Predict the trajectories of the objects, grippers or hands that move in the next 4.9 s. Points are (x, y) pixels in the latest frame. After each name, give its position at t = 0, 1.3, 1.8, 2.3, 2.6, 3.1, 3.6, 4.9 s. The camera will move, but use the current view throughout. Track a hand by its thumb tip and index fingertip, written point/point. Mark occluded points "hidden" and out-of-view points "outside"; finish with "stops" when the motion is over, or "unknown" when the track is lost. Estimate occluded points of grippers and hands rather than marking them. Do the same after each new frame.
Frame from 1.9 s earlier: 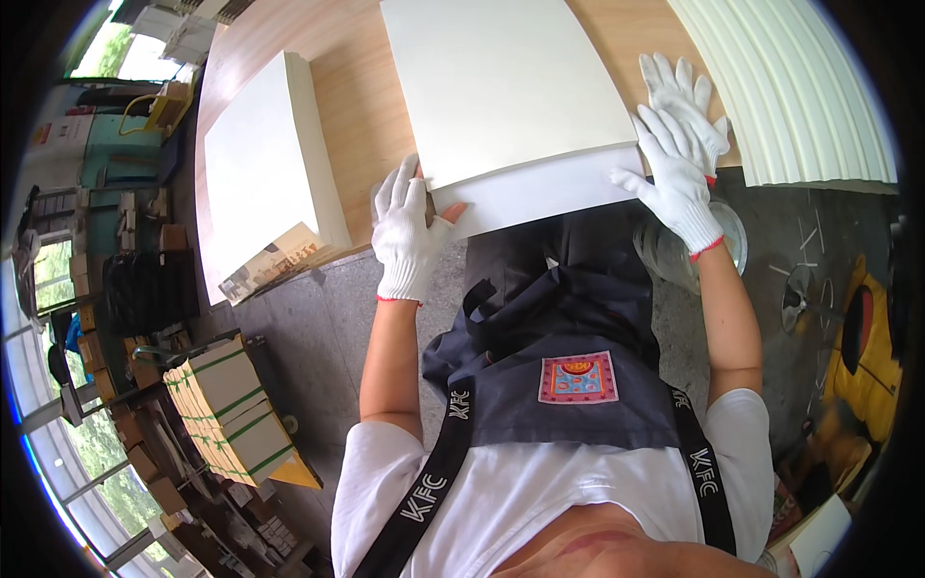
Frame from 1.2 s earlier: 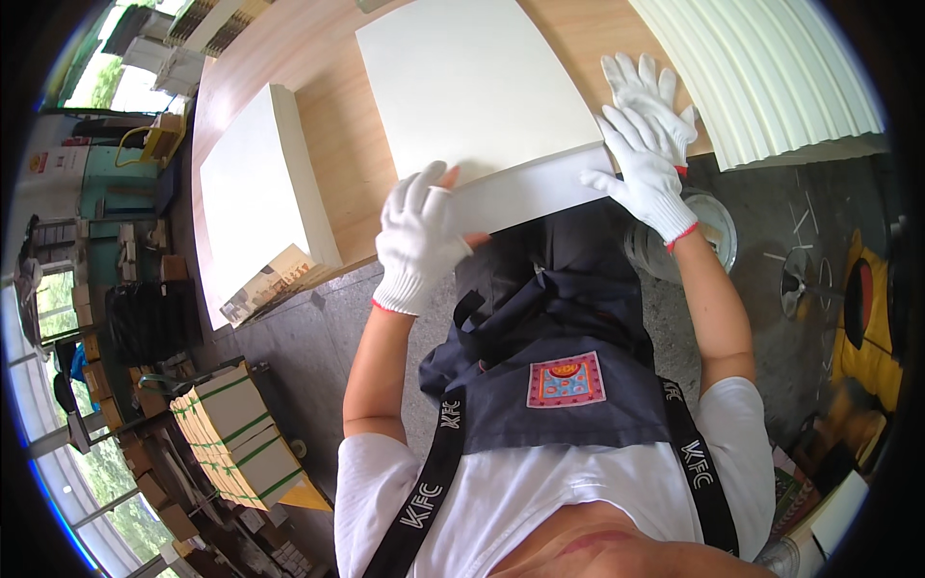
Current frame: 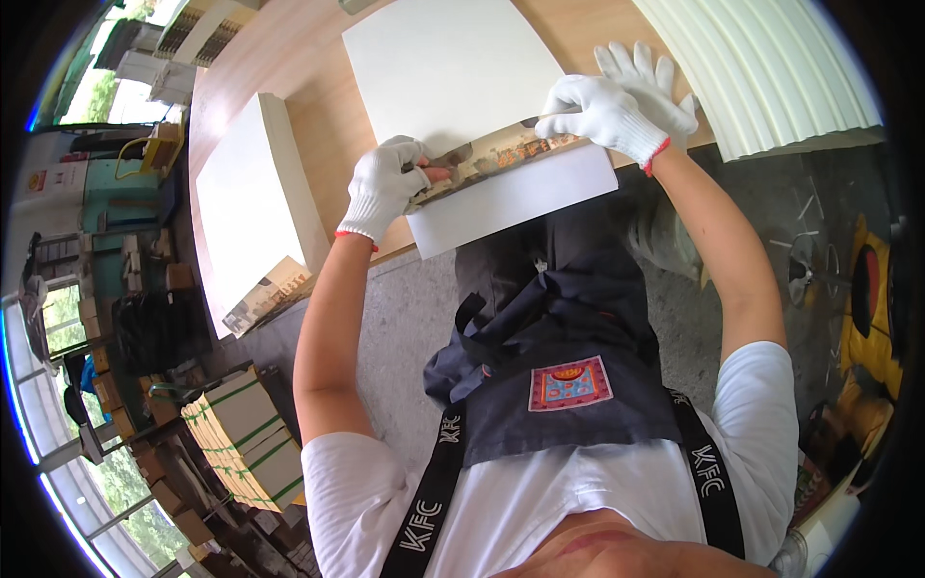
bundle of white paper sheets with printed edge: (451, 84) (476, 79) (465, 89) (447, 89) (449, 84) (445, 67) (373, 128) (214, 250)
loose white work glove with red cuff: (646, 84) (484, 173) (396, 206) (634, 72) (650, 99) stops
left hand: (441, 173)/(419, 177) (453, 155)/(528, 122) (448, 150)/(538, 131) (485, 145)/(538, 115) (459, 214)/(464, 189) (403, 152)/(403, 148) (338, 220)/(337, 212) (494, 3)/outside
right hand: (542, 129)/(559, 122) (509, 181)/(487, 168) (434, 201)/(421, 189) (615, 108)/(588, 74) (584, 127)/(565, 82) (548, 52)/(552, 41) (499, 56)/(483, 54) (382, 220)/(395, 187)

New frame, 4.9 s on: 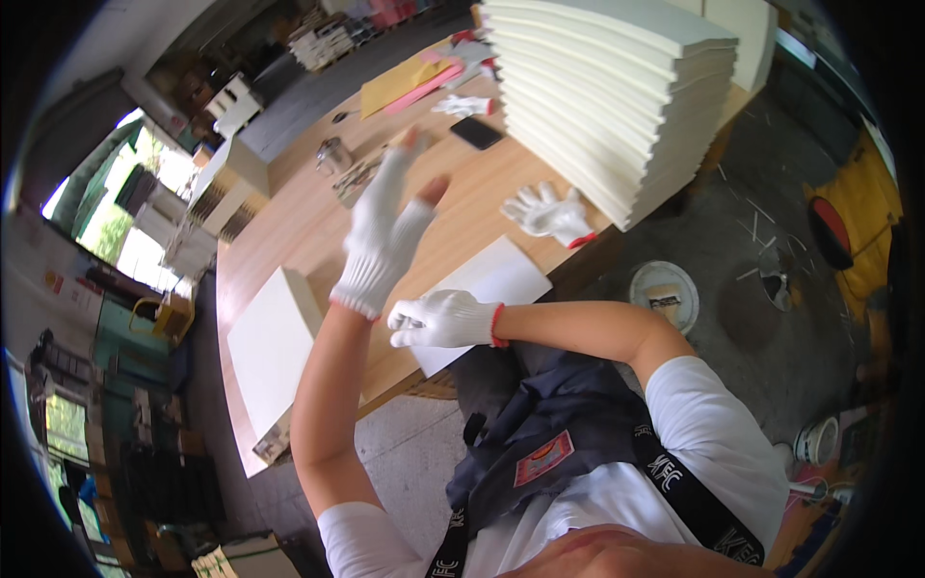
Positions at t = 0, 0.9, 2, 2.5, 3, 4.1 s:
bundle of white paper sheets with printed edge: (622, 20) (673, 24) (662, 8) (670, 4) (665, 10) outside
left hand: (434, 194)/(406, 134) (593, 53)/(605, 40) (609, 54)/(619, 33) (619, 49)/(628, 22) (603, 17)/(601, 26) (578, 15)/(560, 18)
right hand: (396, 341)/(402, 324) (526, 304)/(521, 304) (707, 109)/(698, 66) (677, 53)/(662, 19) (703, 86)/(684, 48) (737, 111)/(721, 116)

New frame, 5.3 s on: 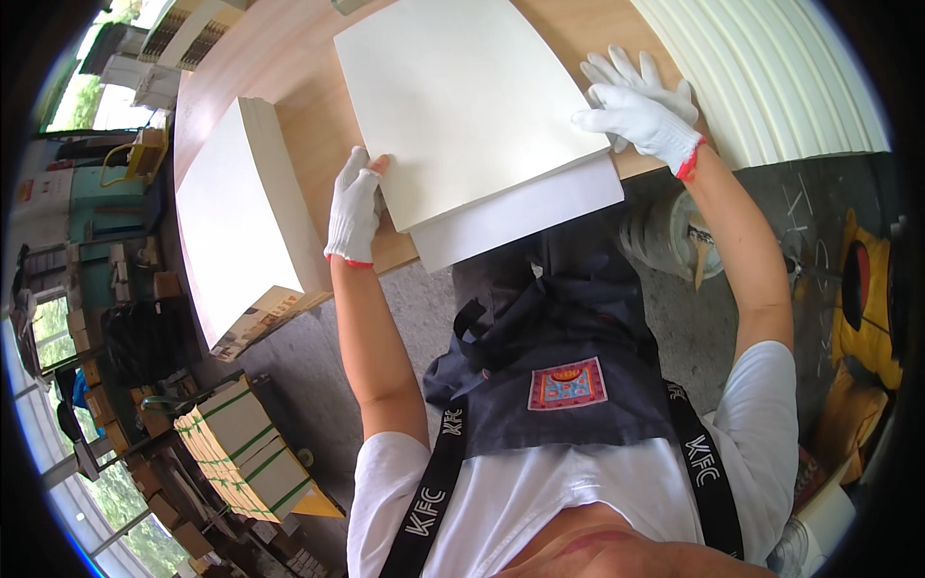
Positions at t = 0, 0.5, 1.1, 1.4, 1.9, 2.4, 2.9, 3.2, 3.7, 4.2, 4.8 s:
bundle of white paper sheets with printed edge: (465, 104) (464, 97) (462, 109) (464, 104) (465, 104) (464, 104) (469, 94) (466, 90) (467, 85) (463, 85) (462, 93)
left hand: (377, 164)/(380, 157) (376, 134)/(368, 136) (432, 236)/(397, 203) (436, 238)/(398, 201) (432, 236)/(393, 207) (435, 236)/(392, 198) (442, 245)/(432, 202) (462, 251)/(450, 186) (436, 193)/(434, 193) (421, 185)/(415, 184) (425, 187)/(413, 171)
right hand: (580, 116)/(596, 94) (568, 151)/(592, 96) (571, 187)/(597, 103) (576, 187)/(599, 102) (578, 182)/(596, 99) (580, 182)/(597, 98) (577, 179)/(596, 100) (562, 162)/(566, 139) (534, 150)/(590, 148) (546, 140)/(555, 137) (542, 138)/(554, 133)

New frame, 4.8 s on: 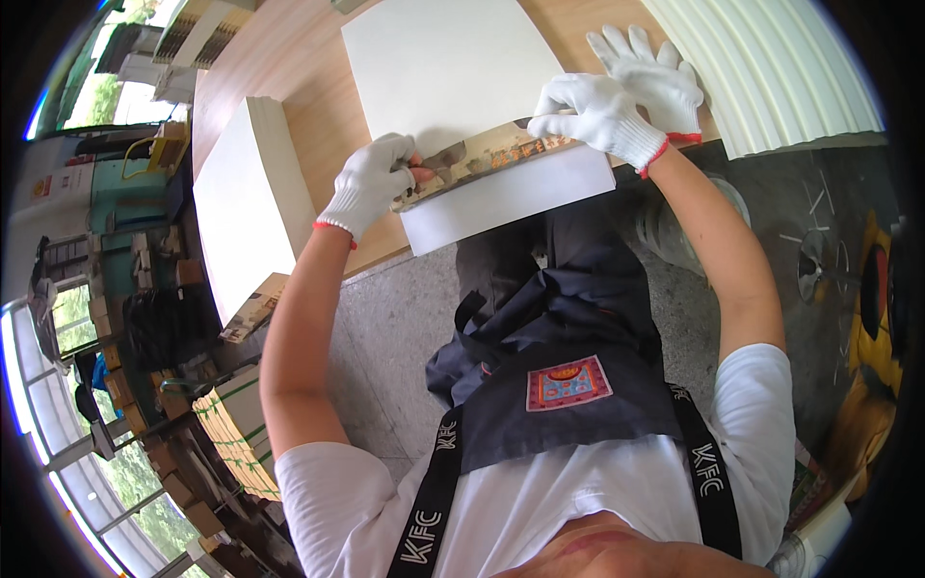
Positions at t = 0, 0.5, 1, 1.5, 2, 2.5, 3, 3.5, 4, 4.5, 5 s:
bundle of white paper sheets with printed edge: (451, 84) (456, 67) (455, 82) (466, 88) (453, 84) (453, 71) (449, 69) (405, 81) (203, 229) (243, 221) (222, 226)
loose white work glove with red cuff: (655, 82) (655, 82) (611, 98) (392, 212) (489, 166) (664, 91) stops
left hand: (424, 176)/(413, 161) (431, 162)/(496, 138) (430, 166)/(506, 140) (462, 154)/(532, 127) (439, 155)/(503, 126) (521, 189)/(543, 158) (404, 166)/(409, 155) (361, 166)/(361, 162) (210, 330)/(215, 320) (244, 300)/(243, 294) (305, 169)/(262, 115)
right hand: (538, 127)/(552, 121) (537, 120)/(550, 116) (630, 103)/(616, 80) (420, 210)/(398, 193) (515, 180)/(501, 162) (595, 137)/(579, 92) (575, 98)/(579, 68) (504, 30)/(490, 34) (259, 160)/(270, 144) (270, 182)/(304, 158) (349, 235)/(359, 187)

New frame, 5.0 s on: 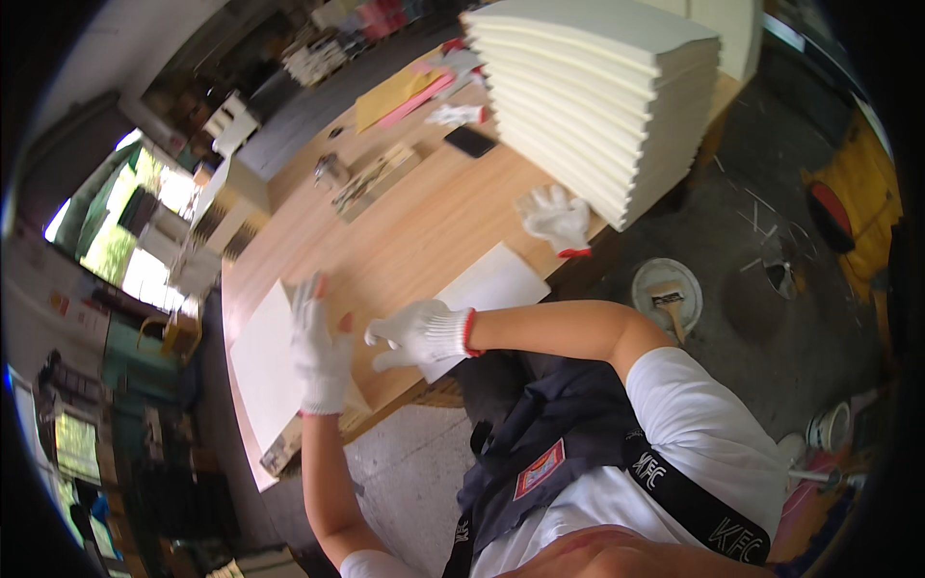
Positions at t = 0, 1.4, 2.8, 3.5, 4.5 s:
bundle of white paper sheets: (596, 26) (618, 14) (598, 17) (434, 265) (432, 266)
left hand: (344, 322)/(319, 281) (613, 41)/(587, 22) (490, 11)/(518, 19) (374, 321)/(378, 308) (389, 299)/(373, 302)
right hand: (377, 367)/(379, 339) (668, 73)/(647, 43) (729, 76)/(705, 99) (486, 234)/(500, 233) (483, 246)/(493, 224)

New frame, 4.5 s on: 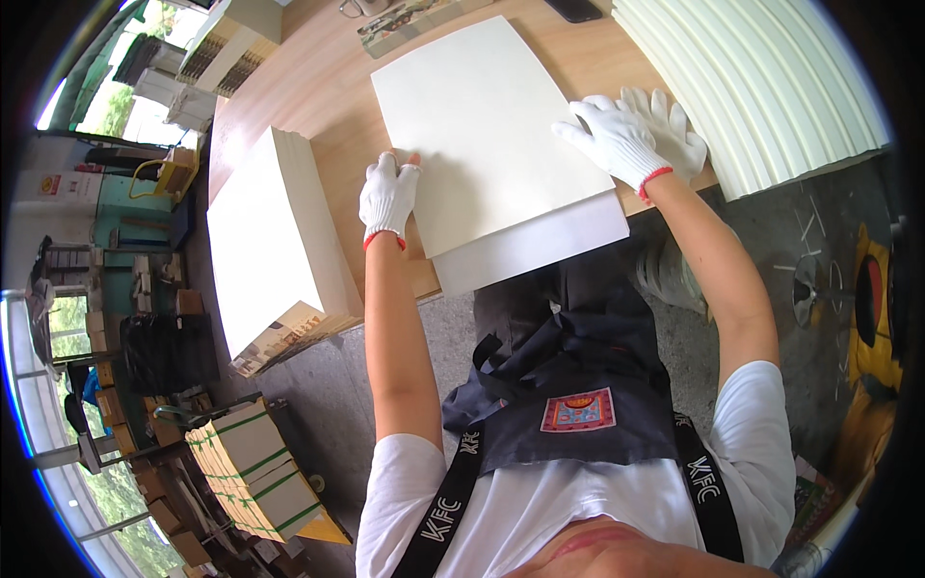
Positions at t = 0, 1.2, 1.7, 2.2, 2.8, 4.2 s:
left hand: (416, 161)/(394, 159) (449, 266)/(421, 237) (449, 265)/(420, 233) (447, 272)/(418, 238) (455, 267)/(422, 234) (456, 268)/(425, 232)
right hand: (560, 131)/(578, 107) (592, 216)/(612, 149) (634, 194)/(636, 167) (625, 202)/(627, 157) (599, 222)/(617, 154) (601, 219)/(616, 152)

